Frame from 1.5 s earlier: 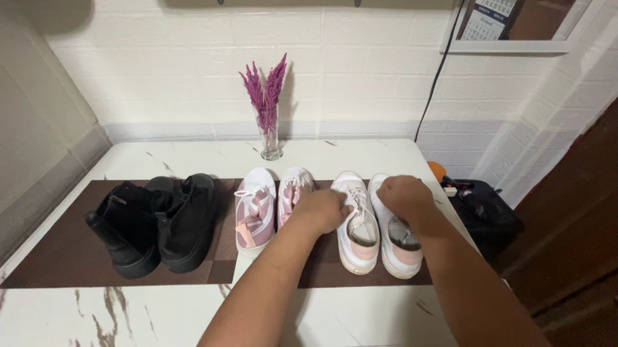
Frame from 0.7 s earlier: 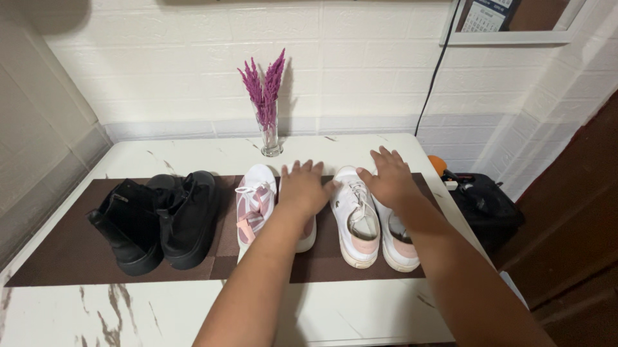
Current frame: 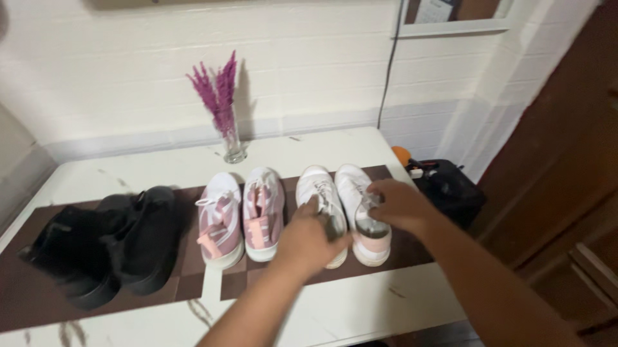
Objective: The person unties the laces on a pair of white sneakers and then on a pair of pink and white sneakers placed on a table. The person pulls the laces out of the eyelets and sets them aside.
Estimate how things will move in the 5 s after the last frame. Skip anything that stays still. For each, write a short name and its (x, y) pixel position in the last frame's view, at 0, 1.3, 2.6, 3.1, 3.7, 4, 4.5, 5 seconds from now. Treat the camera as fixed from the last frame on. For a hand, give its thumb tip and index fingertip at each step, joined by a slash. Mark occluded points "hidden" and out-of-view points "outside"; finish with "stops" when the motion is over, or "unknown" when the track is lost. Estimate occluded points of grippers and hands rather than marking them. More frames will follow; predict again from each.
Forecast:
white sneaker with pink heel: (321, 207) (353, 183) (363, 225) stops
white sneaker with pink heel: (363, 212) (351, 221) (331, 233) stops
white shoelace: (361, 195) hidden (334, 220) (331, 213) (330, 210) (327, 205) (328, 208) (330, 214)
left hand: (352, 238)/(325, 220) (318, 203)/(330, 197) (324, 215)/(318, 198) (317, 195)/(324, 192) (326, 200)/(327, 186) (322, 196)/(316, 192) (321, 195)/(314, 184) (319, 197)/(317, 194)
right hand: (373, 212)/(371, 191) (352, 212)/(354, 209) (335, 201)/(342, 199) (334, 199)/(331, 192) (332, 198)/(333, 195) (331, 197)/(325, 184) (325, 191)/(322, 191) (330, 194)/(327, 197)

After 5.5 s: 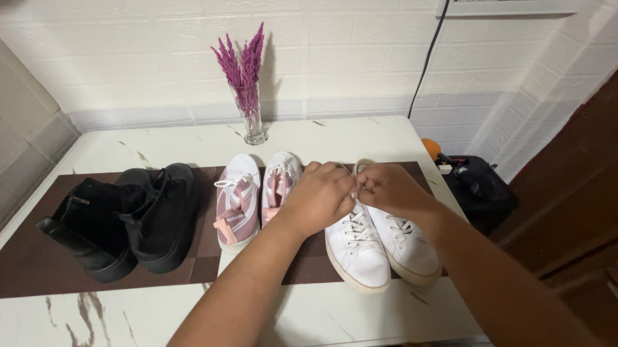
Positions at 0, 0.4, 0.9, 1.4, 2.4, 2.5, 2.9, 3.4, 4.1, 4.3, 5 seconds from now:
white shoelace: (356, 214) (357, 215) (356, 215) (356, 212) (352, 209) (349, 210) (355, 206) (355, 200) (343, 207) (350, 209) (352, 192)
left hand: (347, 198)/(348, 192) (349, 199)/(352, 190) (348, 200)/(353, 186) (343, 201)/(348, 190) (339, 186)/(337, 178) (337, 183)/(335, 179) (349, 203)/(343, 180) (314, 158)/(315, 149) (369, 232)/(329, 181) stops
right hand: (360, 194)/(365, 193) (360, 198)/(360, 187) (357, 196)/(359, 192) (361, 197)/(364, 197) (355, 203)/(352, 190) (349, 204)/(353, 195) (350, 170)/(348, 173) (394, 124)/(386, 117) (352, 205)/(354, 206) (345, 202)/(349, 201) (354, 129)/(357, 149)

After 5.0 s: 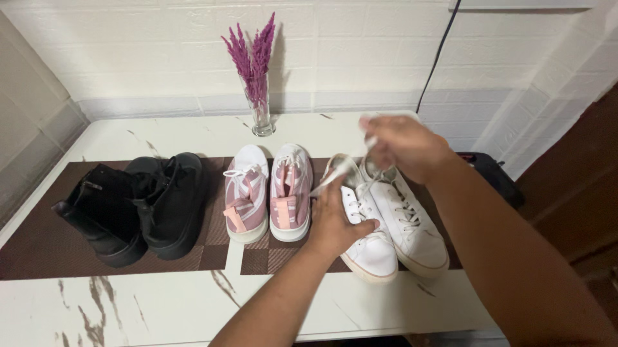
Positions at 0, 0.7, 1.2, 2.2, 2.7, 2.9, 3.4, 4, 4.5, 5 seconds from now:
white shoelace: (361, 183) (359, 202) (359, 191) (335, 184) (380, 172) (387, 174) (364, 205) (361, 193) (352, 204) (352, 207)
left hand: (374, 226)/(340, 175) (375, 224)/(341, 184) (374, 226)/(341, 185) (372, 226)/(344, 180) (374, 226)/(345, 189) (375, 225)/(344, 189) (376, 227)/(342, 187) (375, 229)/(344, 191) (369, 245)/(349, 179) (369, 247)/(349, 187)
right hand: (365, 120)/(367, 141) (365, 195)/(362, 195) (371, 159)/(381, 172) (352, 200)/(348, 199) (410, 106)/(405, 94) (393, 120)/(383, 101) (372, 206)/(368, 202) (361, 166)/(382, 174) (343, 191)/(354, 188) (364, 218)/(370, 221)

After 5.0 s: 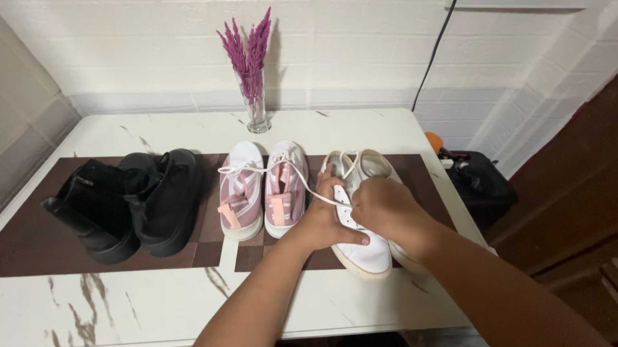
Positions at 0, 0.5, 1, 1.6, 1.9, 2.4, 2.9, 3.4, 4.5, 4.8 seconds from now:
white shoelace: (348, 203) (357, 194) (354, 187) (359, 206) (355, 204) (362, 171) (343, 200) (340, 201) (341, 202) (345, 205)
left hand: (364, 243)/(344, 183) (364, 245)/(347, 185) (364, 240)/(343, 179) (364, 243)/(344, 183) (365, 243)/(343, 179) (366, 244)/(344, 173) (366, 244)/(341, 171) (364, 244)/(345, 182) stops
right hand: (359, 214)/(365, 217) (378, 163)/(371, 176) (369, 160)/(363, 154) (367, 210)/(364, 209) (367, 217)/(375, 216) (330, 83)/(337, 114) (341, 173)/(353, 177) (363, 223)/(368, 225) (365, 199)/(359, 198) (374, 224)/(372, 226)

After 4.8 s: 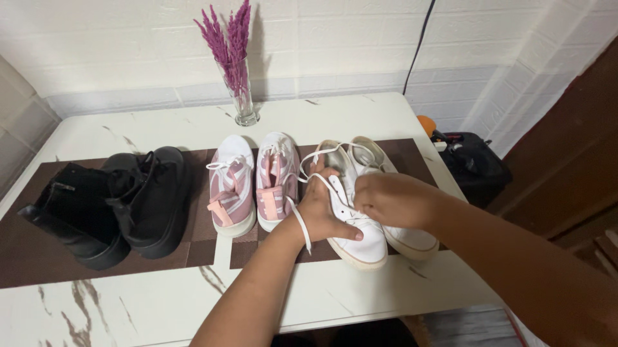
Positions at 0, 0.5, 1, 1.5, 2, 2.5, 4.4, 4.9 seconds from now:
white shoelace: (338, 195) (344, 196) (340, 185) (326, 191) (349, 201) (353, 180) hidden (348, 190)
right hand: (367, 213)/(366, 214) (348, 150)/(376, 160) (326, 78)/(326, 44) (355, 227)/(361, 214) (374, 168)/(388, 190) (376, 85)/(365, 114) unknown

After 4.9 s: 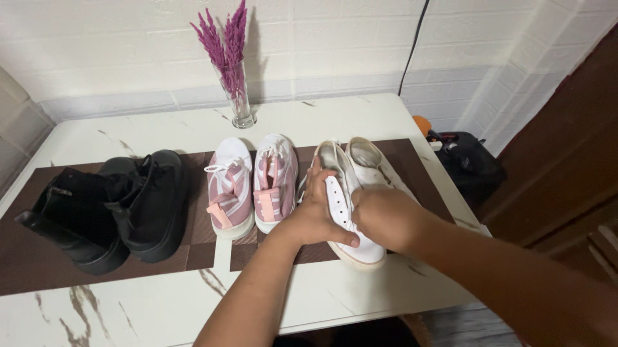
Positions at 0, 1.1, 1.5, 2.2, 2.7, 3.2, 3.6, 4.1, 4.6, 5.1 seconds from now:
white shoelace: (348, 191) (348, 191) (362, 193) (350, 150) (340, 115) (342, 192) (335, 192) (343, 200) (343, 209) (345, 216)
left hand: (354, 244)/(334, 170) (353, 243)/(335, 172) (354, 243)/(333, 170) (353, 241)/(335, 171) (365, 225)/(348, 152) (335, 155)/(350, 167) (339, 172)/(354, 182) (363, 214)/(359, 197) (363, 227)/(353, 223) (349, 233)/(355, 222)
right hand: (365, 228)/(364, 226) (362, 231)/(364, 228) (348, 166)/(383, 180) unknown

